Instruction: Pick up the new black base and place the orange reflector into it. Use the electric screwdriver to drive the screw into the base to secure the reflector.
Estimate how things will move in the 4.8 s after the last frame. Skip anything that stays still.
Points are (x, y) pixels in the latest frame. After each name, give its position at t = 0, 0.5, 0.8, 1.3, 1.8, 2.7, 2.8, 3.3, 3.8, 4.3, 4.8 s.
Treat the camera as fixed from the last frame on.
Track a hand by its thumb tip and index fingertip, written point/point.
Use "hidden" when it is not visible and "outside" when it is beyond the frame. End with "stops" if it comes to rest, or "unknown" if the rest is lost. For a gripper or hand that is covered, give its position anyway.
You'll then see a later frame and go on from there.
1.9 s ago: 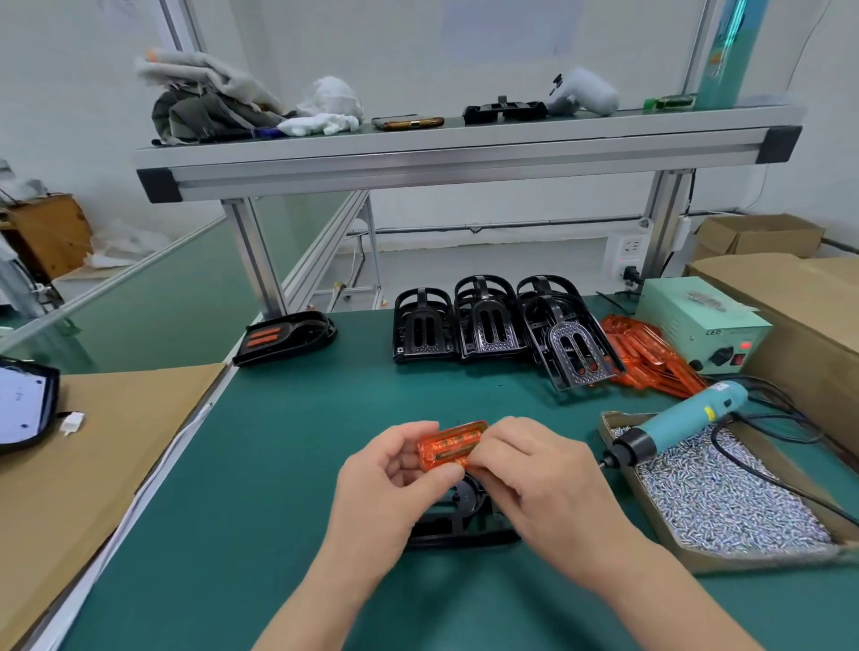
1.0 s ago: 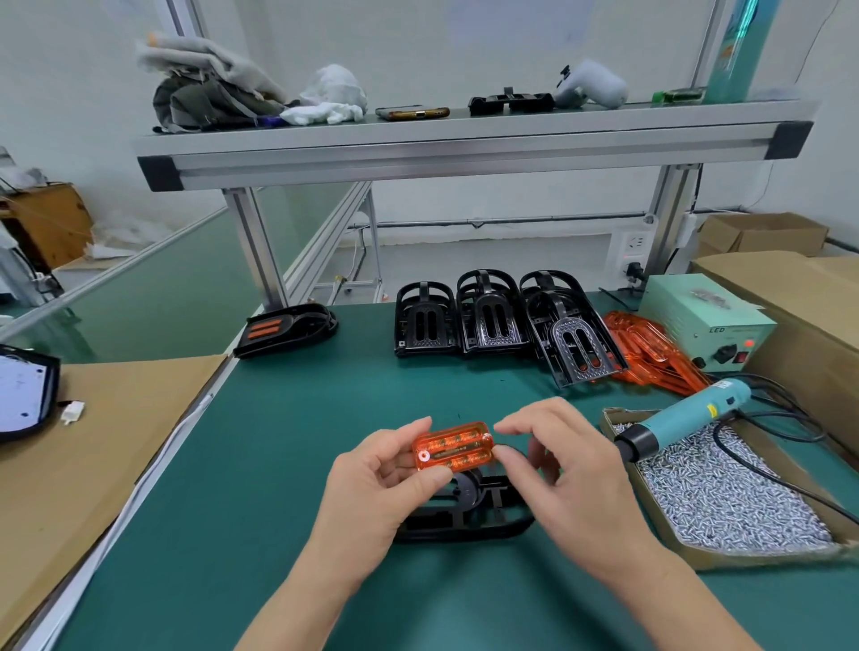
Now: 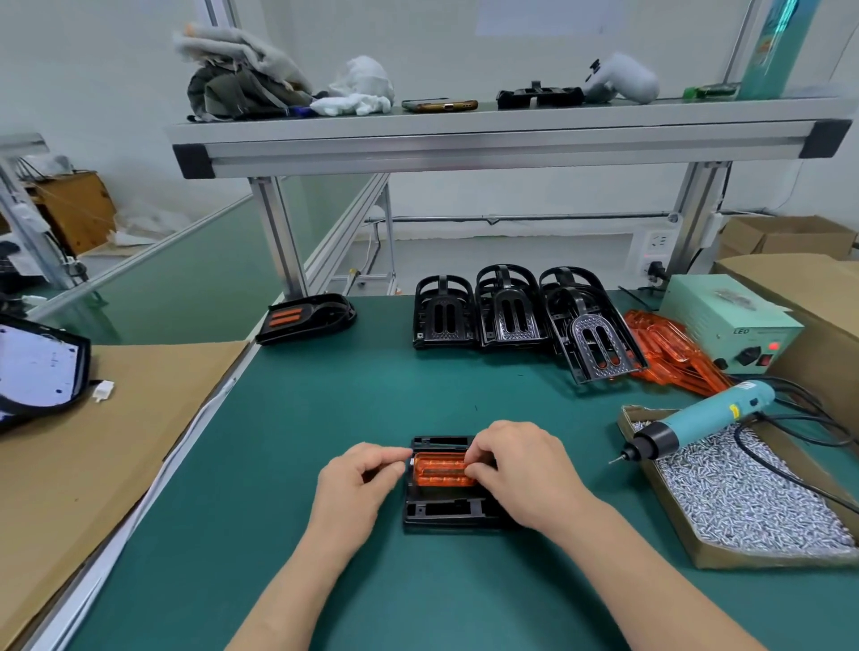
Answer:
black pedal base: (467, 494) (467, 494) (467, 494) (484, 486) (497, 493) (519, 496) stops
orange reflector: (443, 470) (443, 477) (449, 482) (459, 482) (472, 488) (484, 490) (485, 490) stops
teal electric screwdriver: (701, 419) (701, 419) (701, 419) (701, 419) (701, 419) (701, 419) (701, 419) (701, 419) (699, 420) (715, 376) (632, 344)
small silver screw: hidden hidden hidden hidden hidden (631, 429) (588, 430) (545, 425) (532, 440) (520, 456) (508, 470)
left hand: (398, 464)/(413, 454) (411, 474)/(424, 465) (420, 476)/(428, 456) (456, 479)/(471, 477) (471, 490)/(492, 490) (545, 460)/(563, 450) (565, 452)/(580, 439) (560, 431)/(550, 426) (494, 452)/(495, 457) (488, 468)/(496, 478) (500, 476)/(507, 481)
right hand: (464, 454)/(466, 457) (469, 460)/(466, 462) (481, 465)/(472, 463) (503, 442)/(495, 444) (697, 487)/(699, 490) (637, 411)/(630, 435) (590, 415)/(585, 449) (542, 413)/(545, 464) (682, 401)/(703, 414) (671, 344)/(690, 339) (579, 322)/(594, 331)

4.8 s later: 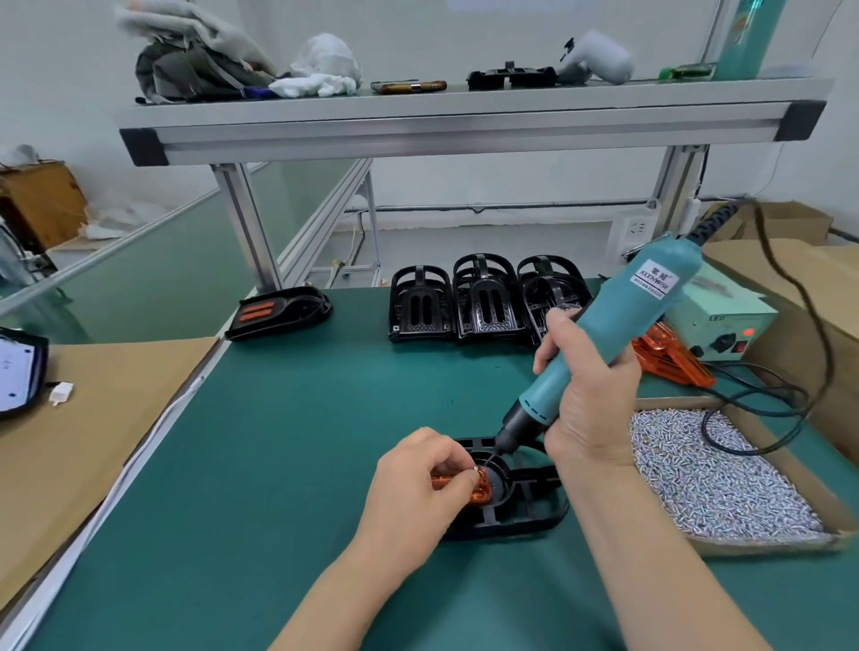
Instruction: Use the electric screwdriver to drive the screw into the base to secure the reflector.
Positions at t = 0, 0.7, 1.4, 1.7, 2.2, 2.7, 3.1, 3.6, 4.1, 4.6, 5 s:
teal electric screwdriver: (601, 336) (597, 331) (608, 327) (610, 319) (601, 322) (603, 334) (581, 344) (563, 347) (553, 353) (607, 325) (650, 385)
small silver screw: (479, 467) (481, 464) (484, 450) (484, 445) (478, 444) (479, 452) (486, 469) hidden hidden hidden hidden
left hand: (472, 472)/(477, 478) (475, 472)/(478, 477) (475, 456)/(479, 459) (477, 449)/(480, 452) (477, 450)/(476, 450) (480, 457)/(473, 455) (478, 514)/(434, 420) stops
right hand: (548, 313)/(564, 322) (537, 313)/(551, 324) (554, 303)/(568, 316) (561, 297)/(572, 310) (553, 299)/(566, 314) (557, 312)/(573, 327) (531, 331)/(542, 346) (514, 338)/(525, 353) (504, 345)/(515, 367) (590, 286)/(598, 300) (655, 352)/(652, 368)

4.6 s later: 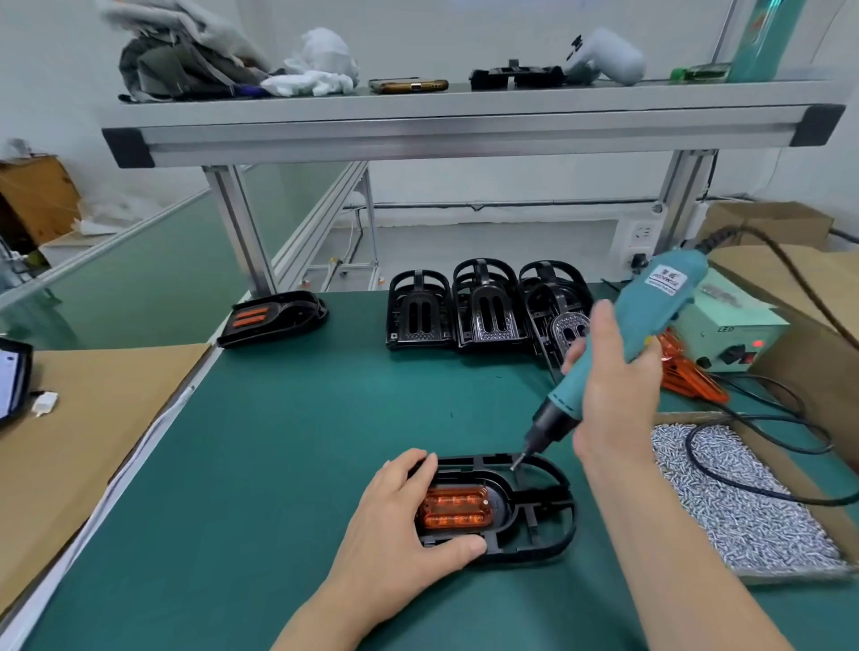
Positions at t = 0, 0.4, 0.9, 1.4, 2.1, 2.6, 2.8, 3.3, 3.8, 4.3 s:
black pedal base: (493, 509) (494, 509) (494, 508) (493, 508) (500, 522) stops
teal electric screwdriver: (617, 342) (657, 400) (651, 414) (652, 413) (652, 413) (652, 413) (652, 413) (652, 413) (652, 413) (661, 409)
left hand: (480, 544)/(436, 442) (480, 543)/(436, 442) (480, 538)/(433, 440) (472, 534)/(439, 444) (476, 545)/(450, 456) (477, 541)/(449, 456) (472, 537)/(451, 459) (499, 463)/(493, 441) (443, 434)/(453, 438) (422, 463)/(432, 435)
right hand: (600, 301)/(607, 314) (663, 365)/(659, 381) (657, 380)/(704, 397) (642, 465)/(647, 466) (639, 455)/(649, 468) (653, 436)/(665, 458) (651, 433)/(679, 461) (499, 420)/(513, 457) (607, 371)/(607, 385) (646, 390)/(689, 401)

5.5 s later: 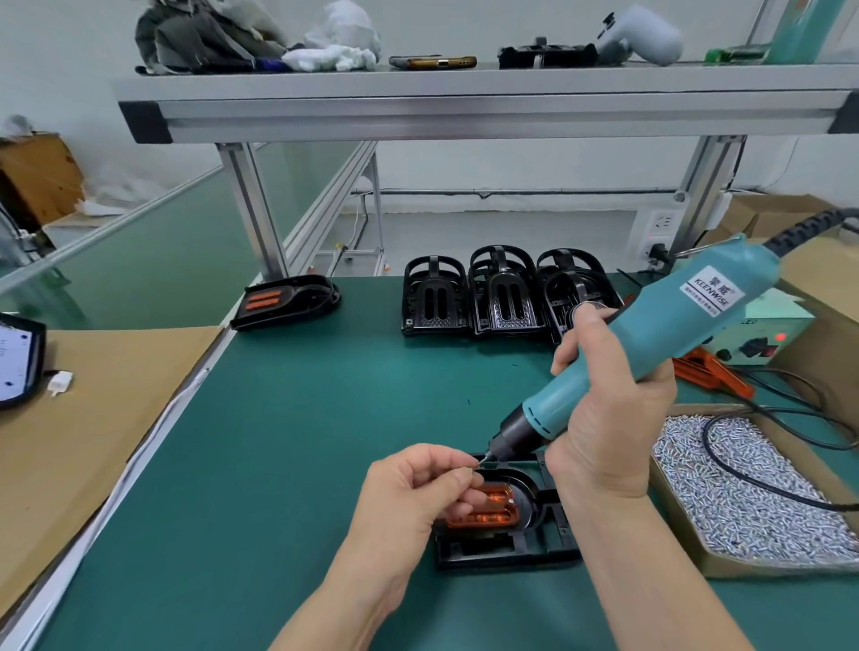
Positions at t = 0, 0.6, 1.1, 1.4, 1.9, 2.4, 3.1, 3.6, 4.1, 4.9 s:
teal electric screwdriver: (638, 342) (641, 356) (654, 363) (646, 366) (609, 350) (528, 360) (508, 363) (459, 355) (502, 364) (667, 389)
small silver screw: (476, 466) (483, 468) (494, 463) (489, 460) (471, 468) hidden hidden hidden hidden hidden
left hand: (466, 476)/(475, 469) (474, 477)/(485, 465) (485, 472)/(496, 461) (485, 467)/(492, 461) (445, 492)/(428, 405) (487, 573)/(421, 410) (486, 570)/(419, 412) (486, 566)/(447, 423) (485, 568)/(421, 408) (486, 567)/(421, 412)
right hand: (575, 310)/(587, 331) (592, 314)/(607, 340) (623, 312)/(644, 334) (618, 315)/(637, 336) (570, 314)/(587, 332) (482, 347)/(490, 365) (460, 355)/(476, 370) (414, 371)/(439, 388) (454, 361)/(463, 376) (676, 350)/(662, 361)

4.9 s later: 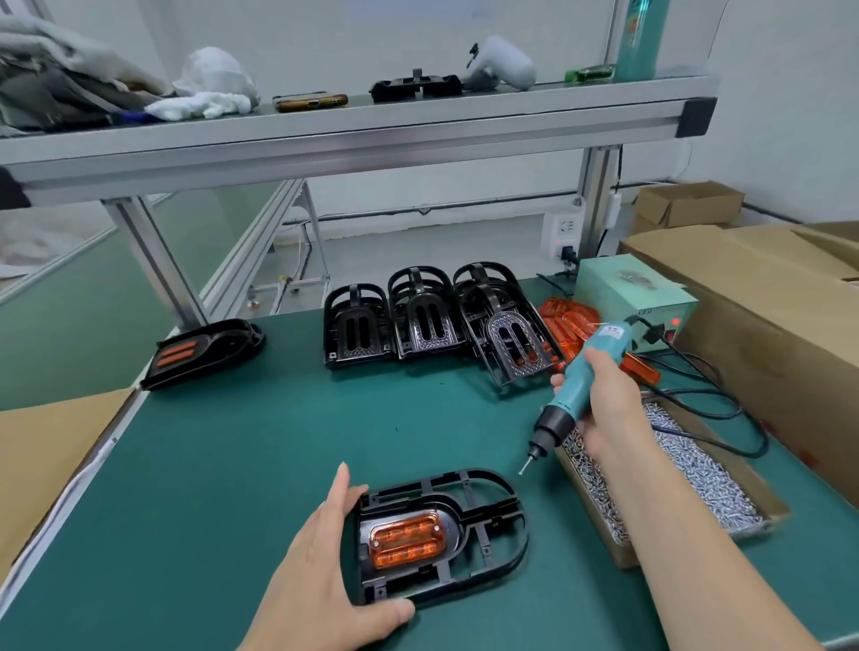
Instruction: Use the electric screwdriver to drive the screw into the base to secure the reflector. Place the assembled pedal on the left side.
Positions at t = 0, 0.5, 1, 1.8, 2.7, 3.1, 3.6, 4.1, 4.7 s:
black pedal base: (440, 537) (443, 536) (435, 531) (353, 443) (356, 376) (291, 378) (217, 363) (200, 354) (193, 359)
orange reflector: (407, 540) (407, 540) (407, 540) (329, 454) (326, 376) (261, 379) (194, 367) (171, 362) (166, 362)
teal electric screwdriver: (580, 387) (570, 401) (570, 408) (544, 405) stops
black pedal base: (510, 338) (510, 338) (510, 338) (510, 338) (510, 338) (510, 338) (510, 338) (510, 338) (496, 317)
left hand: (411, 605)/(332, 454) (410, 606)/(338, 457) (417, 602)/(350, 448) (352, 513)/(292, 398) (313, 417)/(326, 412) (250, 423)/(254, 423) (176, 414)/(161, 410) (169, 393)/(157, 395) (199, 412)/(178, 418)
right hand: (581, 349)/(573, 361) (558, 364)/(589, 379) (546, 389)/(596, 361) (540, 378)/(580, 362) (421, 372)/(418, 387) (392, 413)/(414, 422) (377, 431)/(423, 443) (377, 434)/(422, 445) (457, 344)/(467, 329)

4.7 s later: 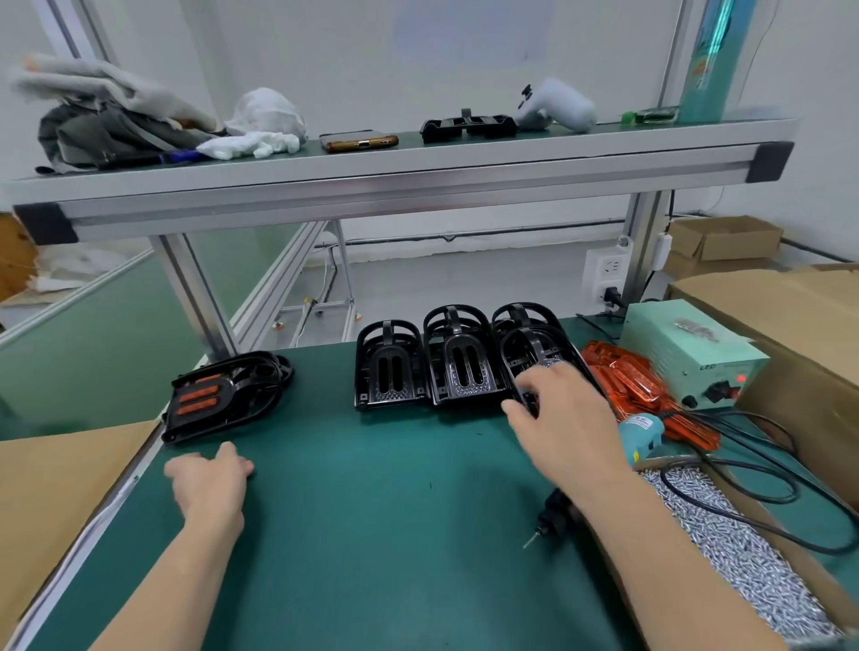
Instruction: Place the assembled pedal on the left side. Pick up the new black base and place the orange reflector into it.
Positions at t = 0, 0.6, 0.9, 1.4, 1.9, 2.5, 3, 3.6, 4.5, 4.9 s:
black pedal base: (540, 365) (551, 381) (552, 386) (505, 373) (422, 442) (406, 443) (402, 434) (402, 480) (420, 549) (431, 555)
left hand: (223, 452)/(201, 456) (343, 493)/(322, 475) (344, 496)/(324, 478) (353, 488)/(337, 477) (373, 497)/(387, 508) (374, 506)/(382, 500) (364, 501)/(370, 485) (335, 509)/(345, 487) (394, 536)/(399, 502) (383, 537)/(395, 508)
right hand: (502, 398)/(512, 380) (536, 417)/(555, 394) (556, 407)/(558, 405) (508, 399)/(503, 402) (417, 484)/(417, 490) (414, 499)/(396, 495) (418, 510)/(404, 482) (420, 532)/(401, 483) (436, 472)/(433, 461) (575, 416)/(579, 397)

